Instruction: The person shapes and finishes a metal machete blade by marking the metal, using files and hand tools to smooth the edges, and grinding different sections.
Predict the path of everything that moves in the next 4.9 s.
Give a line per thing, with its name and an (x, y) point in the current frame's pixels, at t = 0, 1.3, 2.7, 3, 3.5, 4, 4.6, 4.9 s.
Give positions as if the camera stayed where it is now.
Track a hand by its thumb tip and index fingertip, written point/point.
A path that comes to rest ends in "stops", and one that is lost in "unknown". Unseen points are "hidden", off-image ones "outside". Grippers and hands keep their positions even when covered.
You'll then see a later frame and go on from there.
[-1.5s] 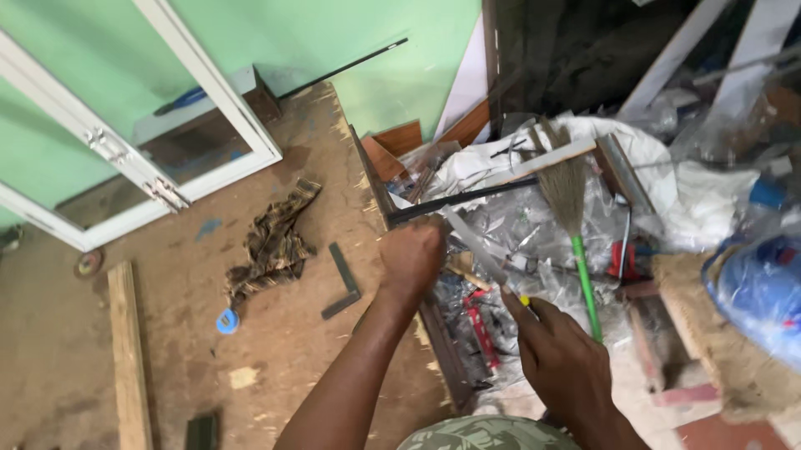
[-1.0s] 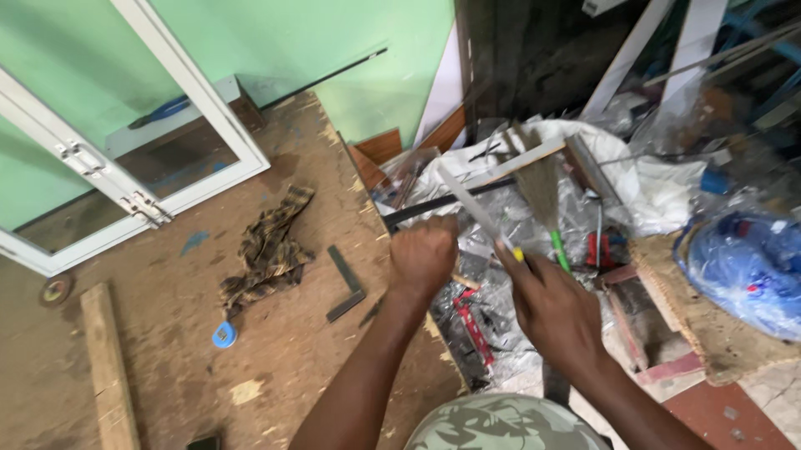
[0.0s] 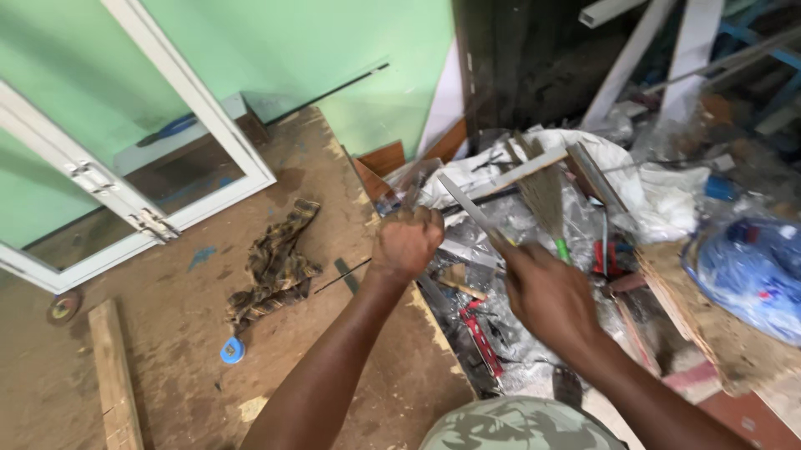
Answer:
flat metal file with yellow and black handle: (489, 229) (454, 241) (436, 230) (488, 153) (457, 232) (444, 195) (445, 186) (449, 190)
dark tapered machete blade: (369, 261) (396, 288) (398, 301) (412, 301) (410, 296) (423, 293) (420, 280) (429, 285)
left hand: (424, 225)/(422, 220) (408, 224)/(407, 247) (440, 241)/(418, 258) (419, 237)/(420, 254) (411, 232)/(415, 230) (415, 229)/(416, 233) (409, 218)/(410, 226) (413, 219)/(419, 224)
right hand: (508, 273)/(492, 237) (493, 280)/(478, 249) (481, 270)/(461, 242) (519, 224)/(507, 190) (510, 281)/(486, 248) (489, 267)/(469, 234) (485, 260)/(466, 225) (489, 263)/(470, 227)

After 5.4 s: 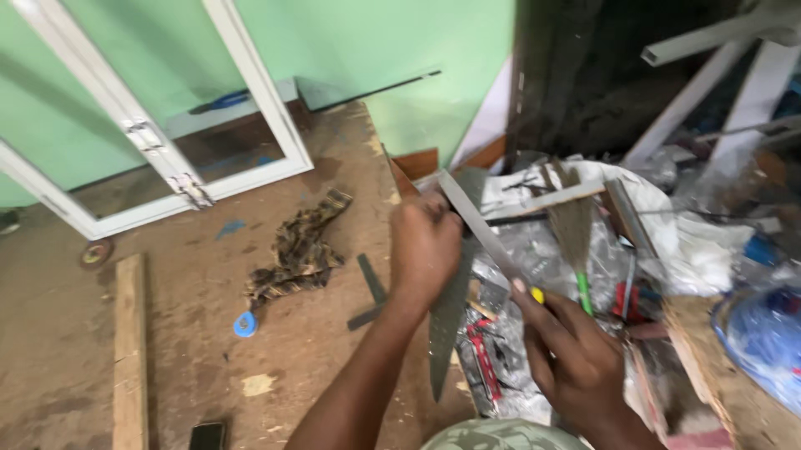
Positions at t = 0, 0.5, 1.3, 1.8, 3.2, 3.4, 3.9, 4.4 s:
flat metal file with yellow and black handle: (503, 260) (508, 162) (503, 211) (585, 78) (568, 223) (544, 193) (526, 206) (530, 208)
dark tapered machete blade: (456, 285) (472, 260) (461, 247) (459, 257) (461, 245) (488, 247) (449, 298) (449, 301)
left hand: (448, 219)/(448, 222) (460, 192)/(463, 196) (457, 175)/(462, 176) (446, 199)/(447, 208) (449, 199)/(446, 204) (474, 210)/(474, 217) (498, 218)/(470, 238) (504, 228)/(479, 245)
right hand: (523, 291)/(511, 253) (532, 267)/(525, 228) (526, 257)/(521, 214) (571, 188)/(584, 142) (573, 296)/(583, 244) (556, 274)/(564, 221) (558, 290)/(544, 250) (561, 289)/(542, 257)

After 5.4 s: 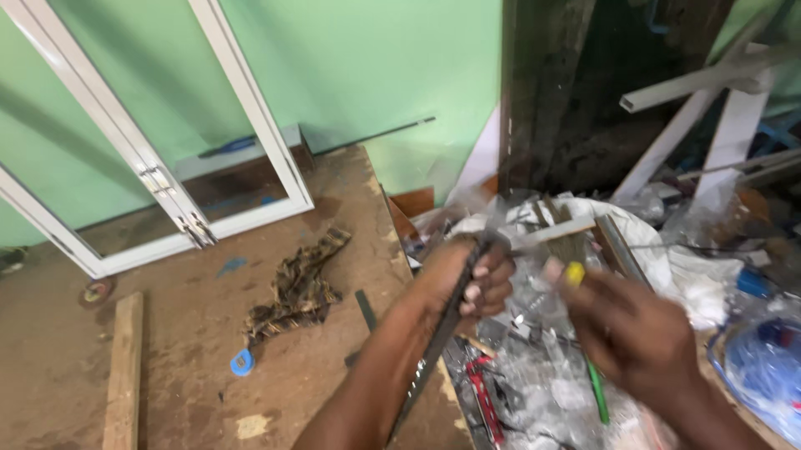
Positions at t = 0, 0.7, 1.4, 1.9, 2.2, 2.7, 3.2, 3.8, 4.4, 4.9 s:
flat metal file with yellow and black handle: (533, 250) (602, 177) (548, 193) (505, 195) (515, 210) (514, 207) (461, 200) (518, 171) (511, 172) (537, 203)
dark tapered machete blade: (442, 331) (482, 268) (460, 209) (469, 203) (460, 207) (448, 190) (431, 163) (446, 167) (451, 167) (479, 209)
left hand: (504, 253)/(476, 274) (553, 174)/(521, 200) (435, 180)/(435, 185) (435, 199)/(426, 198) (426, 206)/(420, 206) (417, 193)/(416, 196) (406, 173)/(409, 175) (423, 165)/(422, 176) (427, 172)/(422, 176) (438, 220)/(437, 222)
right hand: (569, 324)/(552, 295) (614, 273)/(608, 233) (564, 245)/(562, 210) (496, 253)/(498, 221) (507, 261)/(511, 229) (506, 250)/(511, 222) (485, 243)/(485, 206) (505, 225)/(510, 192) (514, 221)/(516, 199) (513, 222)/(517, 222)

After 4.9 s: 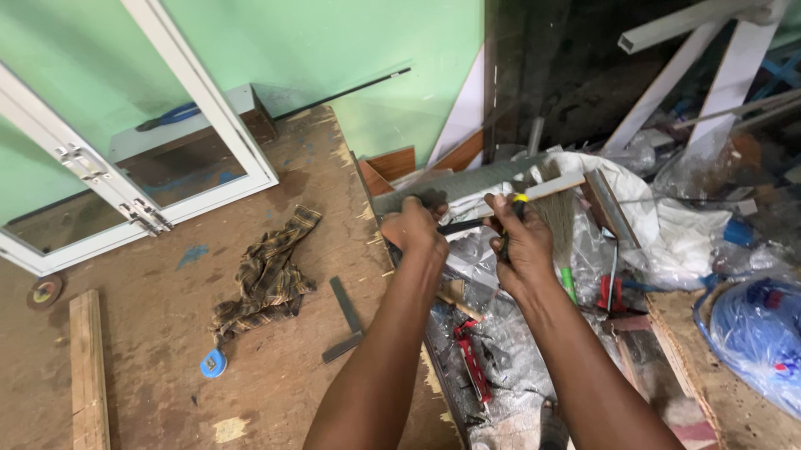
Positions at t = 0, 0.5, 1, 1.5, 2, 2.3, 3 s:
flat metal file with yellow and black handle: (526, 179) (571, 156) (497, 156) (539, 232) (505, 249) (494, 280) (406, 399)
dark tapered machete blade: (461, 184) (478, 211) (476, 249) (434, 221) (430, 210) (414, 204) (410, 220)
left hand: (415, 198)/(414, 200) (416, 242)/(432, 218) (487, 258)/(496, 271) (436, 222)/(438, 218) (441, 215)/(436, 209) (427, 212)/(423, 204) (419, 230)/(422, 218)
right hand: (499, 203)/(503, 200) (525, 197)/(536, 191) (495, 206)/(492, 207) (555, 284)/(554, 243) (515, 303)/(518, 263) (520, 331)/(519, 283) (419, 409)/(406, 385)

